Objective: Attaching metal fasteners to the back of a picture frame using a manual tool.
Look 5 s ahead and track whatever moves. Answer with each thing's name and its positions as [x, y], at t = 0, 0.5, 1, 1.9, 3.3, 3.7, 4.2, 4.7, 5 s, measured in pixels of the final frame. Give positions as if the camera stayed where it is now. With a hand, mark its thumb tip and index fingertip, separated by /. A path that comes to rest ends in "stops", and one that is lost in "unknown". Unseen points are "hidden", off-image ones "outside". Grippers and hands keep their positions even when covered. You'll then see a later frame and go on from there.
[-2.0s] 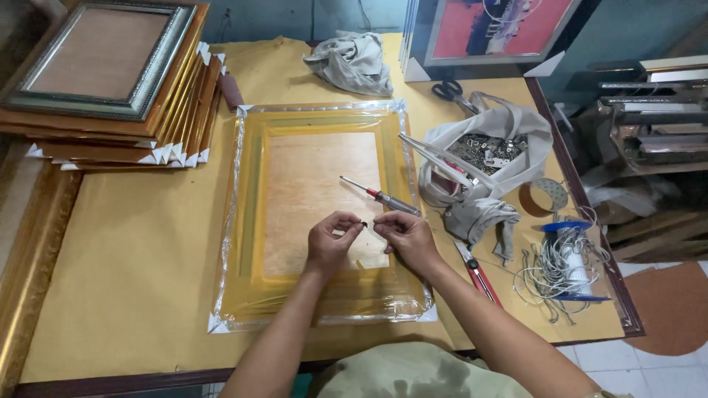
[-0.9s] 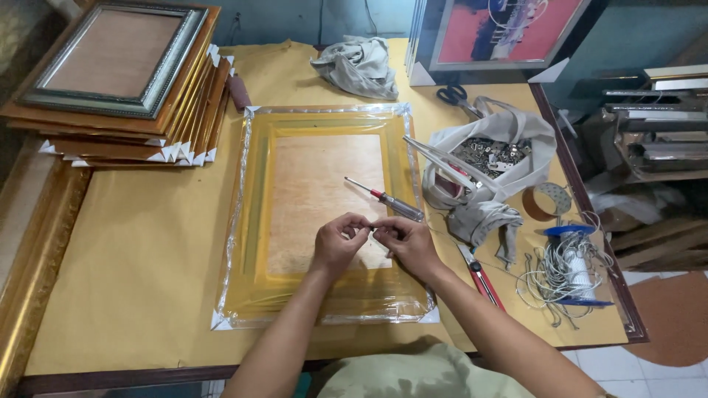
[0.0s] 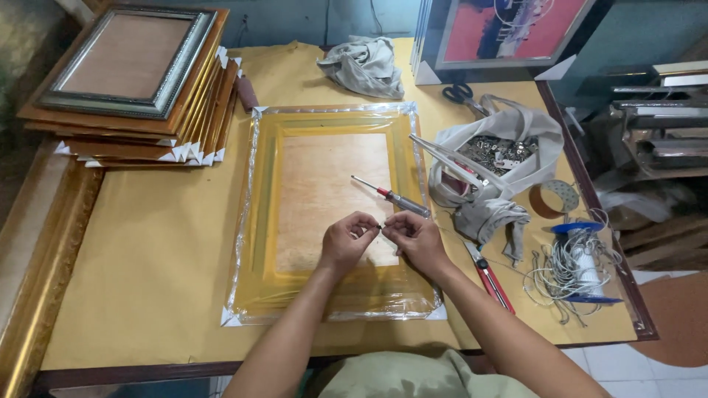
right hand: [384, 233]/[385, 222] [386, 231]/[384, 221] [385, 229]/[383, 221] [381, 234]/[378, 222] [379, 237]/[374, 233] [382, 240]/[380, 225] [380, 239]/[377, 231] [382, 237]/[380, 225] [377, 238]/[373, 229]

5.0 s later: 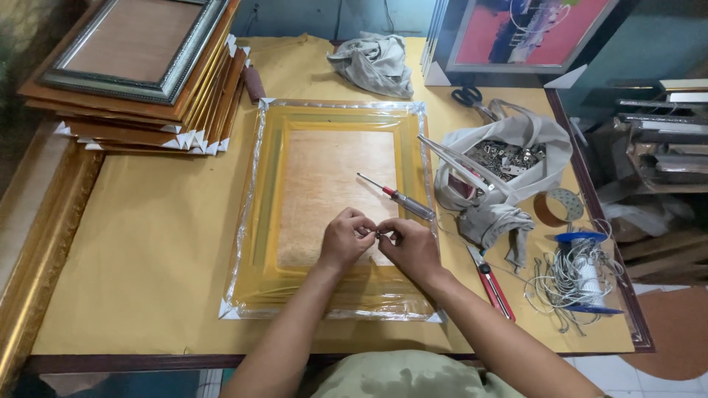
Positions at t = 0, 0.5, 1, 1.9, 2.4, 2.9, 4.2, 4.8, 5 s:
left hand: [373, 234]/[374, 229] [376, 237]/[377, 230] [374, 234]/[376, 229] [373, 233]/[373, 227] [369, 233]/[370, 229] [375, 228]/[376, 223] [370, 223]/[364, 218] [372, 226]/[372, 220] [372, 227]/[374, 219]

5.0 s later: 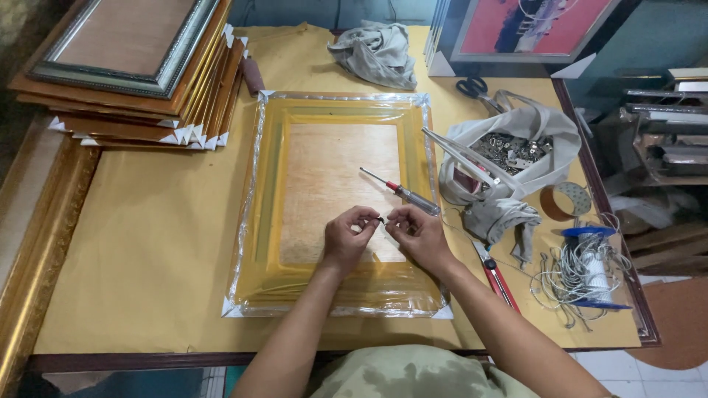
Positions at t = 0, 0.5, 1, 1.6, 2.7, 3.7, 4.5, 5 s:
left hand: [376, 223]/[378, 216] [379, 228]/[379, 221] [379, 229]/[381, 222] [378, 228]/[365, 211] [382, 230]/[379, 222] [384, 234]/[380, 219] [379, 232]/[375, 223] [374, 226]/[358, 216]
right hand: [388, 227]/[388, 215] [390, 225]/[388, 219] [391, 227]/[386, 221] [386, 231]/[382, 220] [386, 232]/[383, 225] stops

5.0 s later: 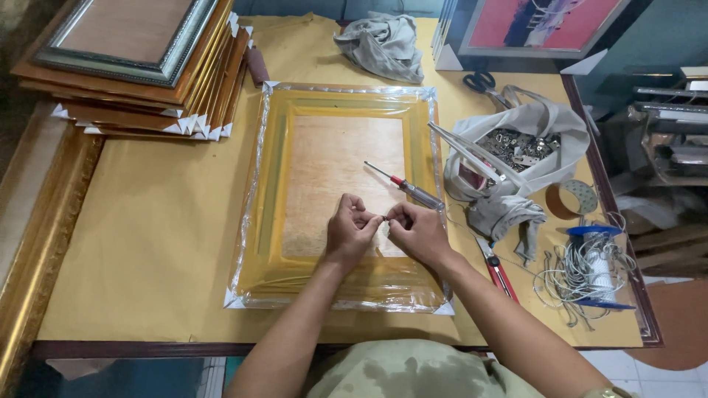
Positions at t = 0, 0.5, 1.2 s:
left hand: [379, 220]/[362, 210] [377, 216]/[371, 208] [379, 209]/[382, 210]

